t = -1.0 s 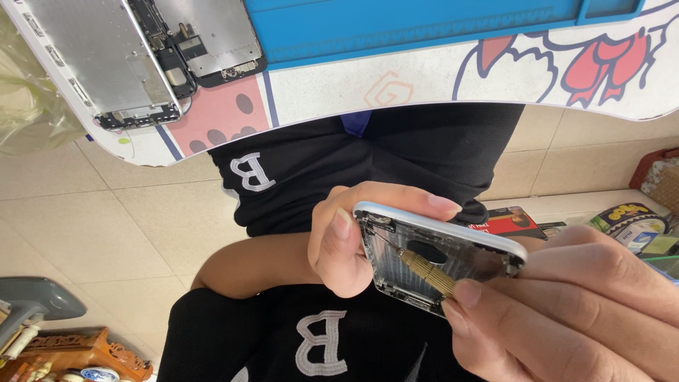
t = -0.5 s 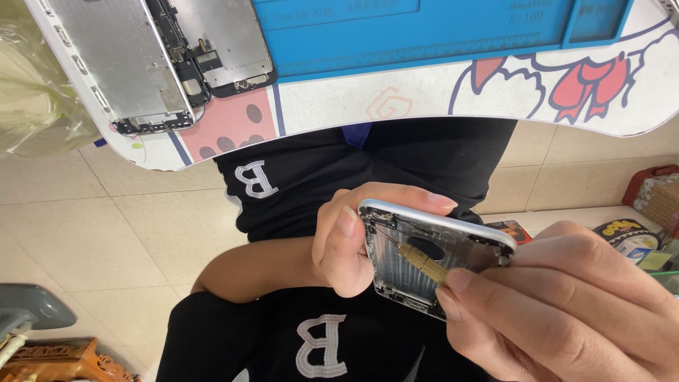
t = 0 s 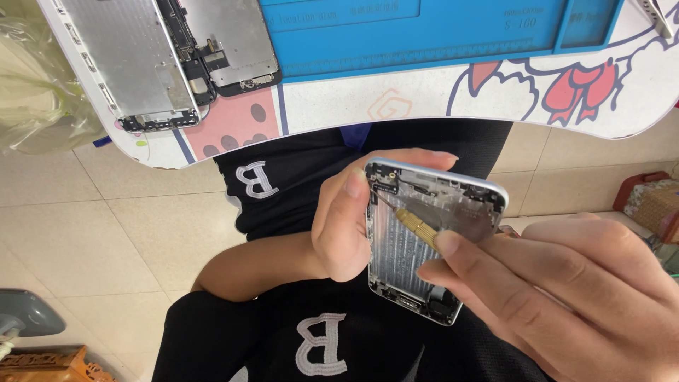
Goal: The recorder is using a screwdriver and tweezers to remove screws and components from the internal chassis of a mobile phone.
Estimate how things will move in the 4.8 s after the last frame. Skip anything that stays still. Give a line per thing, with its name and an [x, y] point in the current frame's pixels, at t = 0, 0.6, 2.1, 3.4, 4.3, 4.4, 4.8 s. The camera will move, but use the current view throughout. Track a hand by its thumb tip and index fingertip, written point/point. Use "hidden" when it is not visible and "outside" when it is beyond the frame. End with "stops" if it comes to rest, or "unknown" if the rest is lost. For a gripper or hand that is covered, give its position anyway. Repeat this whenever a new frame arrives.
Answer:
silver phone chassis: [426, 239] [403, 227] [382, 207] [366, 188] [377, 192] [379, 195] [388, 206]
gold precision screwdriver: [426, 232] [427, 183] [395, 159] [376, 156] [446, 170] [460, 171] [509, 142]
left hand: [350, 172]/[429, 170] [366, 130]/[443, 132] [332, 117]/[401, 111] [301, 109]/[366, 78] [327, 118]/[390, 89] [327, 117]/[396, 93] [325, 121]/[415, 103]
right hand: [446, 279]/[450, 242] [451, 214]/[458, 192] [406, 176]/[406, 145] [395, 164]/[397, 139] [491, 180]/[483, 158] [510, 171]/[502, 151] [551, 119]/[535, 114]

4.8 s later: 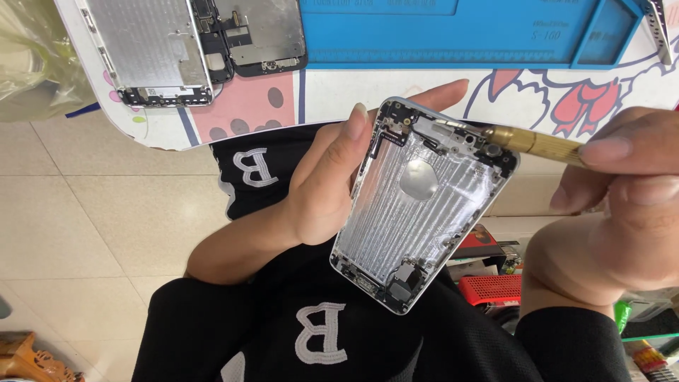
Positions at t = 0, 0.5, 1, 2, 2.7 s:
silver phone chassis: [416, 205] [433, 195] [425, 166] [429, 59] outside
gold precision screwdriver: [554, 149] [522, 57] [522, 37] [613, 17] outside
left hand: [364, 109]/[449, 99] [444, 175]/[463, 99] [443, 170]/[447, 72] [356, 38]/[444, 32] outside
right hand: [612, 129]/[580, 122] [543, 139]/[526, 121] [503, 82]/[514, 78] outside [547, 17]/[537, 15]

